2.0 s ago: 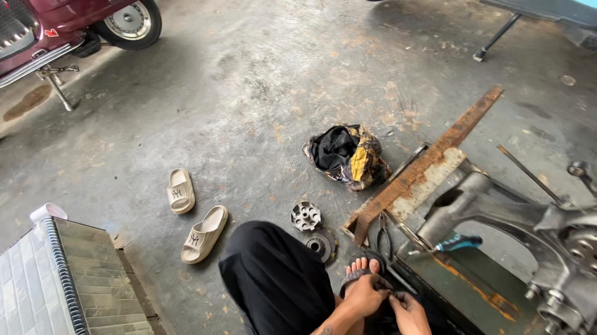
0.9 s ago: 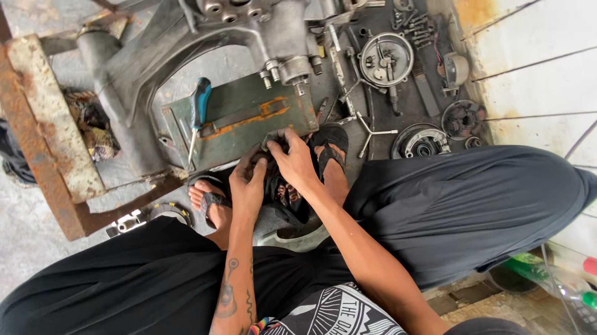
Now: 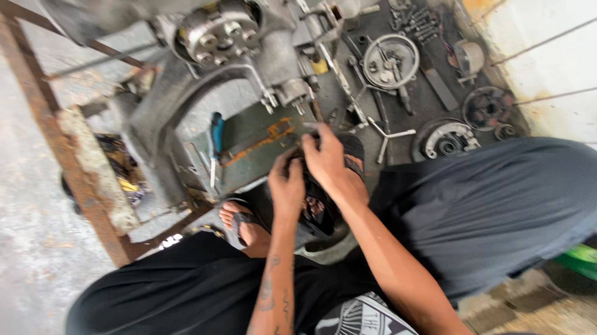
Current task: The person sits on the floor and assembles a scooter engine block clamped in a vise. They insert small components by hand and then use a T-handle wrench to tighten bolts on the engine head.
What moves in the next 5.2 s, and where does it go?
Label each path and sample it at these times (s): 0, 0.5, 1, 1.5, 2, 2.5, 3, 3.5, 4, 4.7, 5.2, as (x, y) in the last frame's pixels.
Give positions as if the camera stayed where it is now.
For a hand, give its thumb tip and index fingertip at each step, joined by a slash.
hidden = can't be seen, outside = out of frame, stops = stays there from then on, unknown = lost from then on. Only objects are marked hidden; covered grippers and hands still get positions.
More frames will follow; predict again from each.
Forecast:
small steel sleeve bolt: hidden hidden hidden hidden (398, 60) (349, 69) (213, 52) (123, 92) outside outside outside
left hand: (297, 161)/(298, 148) (362, 72)/(367, 65) (367, 68)/(371, 62) (360, 84)/(364, 81) (372, 60)/(372, 56) (339, 71)/(343, 72) (217, 59)/(215, 16) (140, 112)/(135, 51) outside outside outside
right hand: (305, 132)/(305, 121) (388, 72)/(384, 71) (378, 66)/(382, 64) (378, 67)/(387, 70) (382, 61)/(388, 59) (342, 80)/(345, 66) (207, 83)/(200, 38) (94, 138)/(111, 94) outside outside outside

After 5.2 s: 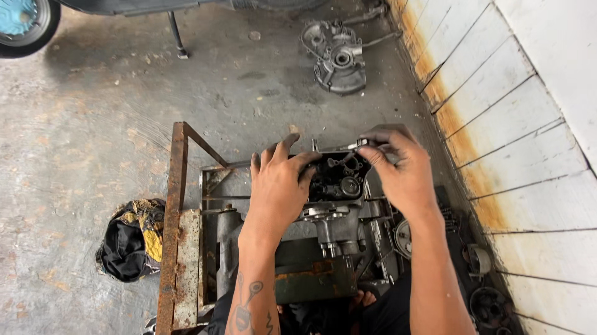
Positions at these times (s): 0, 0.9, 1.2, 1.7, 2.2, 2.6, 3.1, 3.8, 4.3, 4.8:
small steel sleeve bolt: (359, 143) (371, 151) (383, 147) (391, 144) (385, 151) hidden hidden hidden hidden hidden
left hand: (312, 170)/(318, 158) (368, 157)/(369, 141) (371, 155)/(371, 144) (376, 153)/(377, 144) (364, 152)/(372, 143) (366, 151)/(373, 144) (366, 151)/(371, 144) (362, 154)/(366, 148) (361, 156)/(358, 148) (366, 143)/(359, 158)
right hand: (361, 150)/(361, 139) (373, 153)/(372, 140) (381, 153)/(381, 141) (388, 149)/(385, 139) (382, 156)/(380, 145) (372, 161)/(369, 153) (371, 161)/(369, 155) (371, 162)/(367, 155) (373, 165)/(367, 157) (370, 167)/(363, 161)

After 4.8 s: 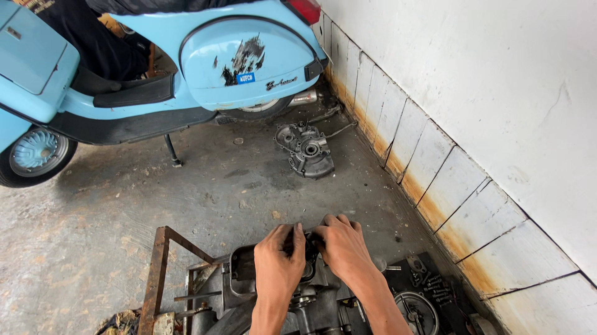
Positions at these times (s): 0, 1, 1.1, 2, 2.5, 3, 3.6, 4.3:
left hand: (300, 229)/(299, 242) (301, 227)/(300, 240) (302, 227)/(301, 241) (304, 240)/(310, 227) (298, 240)/(307, 229) (297, 240)/(308, 229) stops

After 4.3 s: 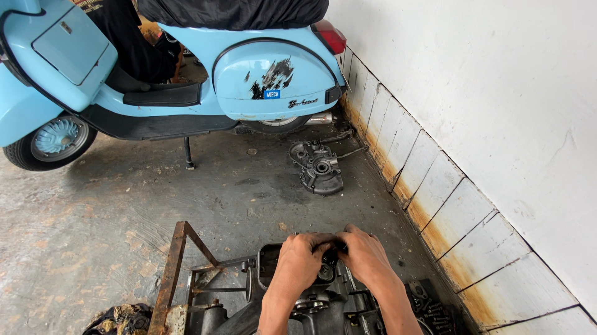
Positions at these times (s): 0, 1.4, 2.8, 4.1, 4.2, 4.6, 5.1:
left hand: (326, 245)/(337, 237) (327, 246)/(337, 238) (341, 244)/(342, 236) outside outside outside outside
right hand: (339, 255)/(336, 246) (333, 255)/(331, 248) (344, 251)/(340, 242) outside outside outside (409, 325)/(418, 333)

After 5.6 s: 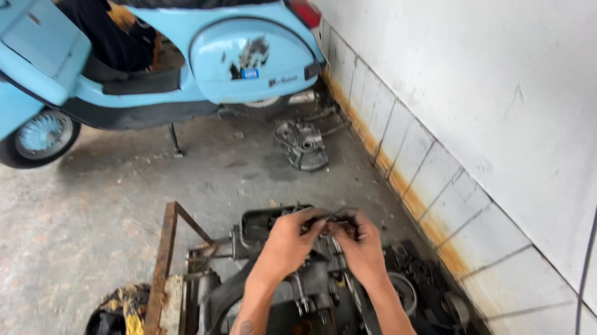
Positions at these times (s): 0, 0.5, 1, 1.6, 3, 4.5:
small steel sleeve bolt: (331, 220) (307, 223) (283, 226) (288, 227) (295, 218) (302, 212)
left hand: (324, 222)/(330, 213) (270, 232)/(273, 218) (275, 228)/(278, 223) (275, 237)/(283, 232) (286, 221)/(293, 219) (293, 208)/(293, 203)
right hand: (331, 224)/(331, 222) (280, 230)/(281, 221) (284, 227)/(283, 219) (292, 228)/(286, 222) (300, 220)/(300, 213) (307, 220)/(312, 218)

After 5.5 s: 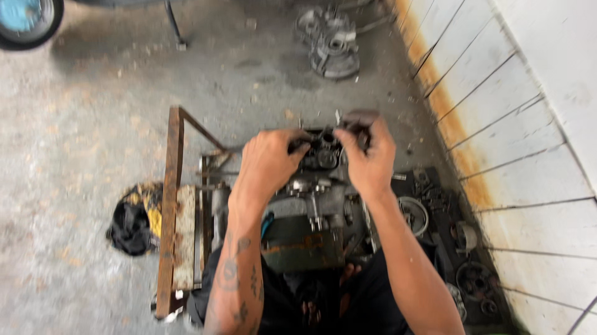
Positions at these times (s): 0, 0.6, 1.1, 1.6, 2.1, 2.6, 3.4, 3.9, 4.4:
small steel sleeve bolt: (338, 118) (337, 121) (338, 129) (330, 132) (314, 132) (302, 132) hidden hidden hidden
left hand: (307, 146)/(308, 141) (294, 140)/(291, 144) (286, 139)/(289, 143) (290, 143)/(289, 145) (293, 111)/(300, 106) (290, 129)/(302, 109) (288, 125)/(300, 119) (292, 139)/(297, 139) (292, 135)/(294, 137)
right hand: (339, 125)/(347, 120) (337, 130)/(345, 124) (342, 131)/(344, 124) (335, 135)/(336, 127) (324, 132)/(318, 124) (312, 135)/(309, 130) (313, 149)/(319, 147) (311, 151)/(318, 146) (324, 146)/(317, 147)

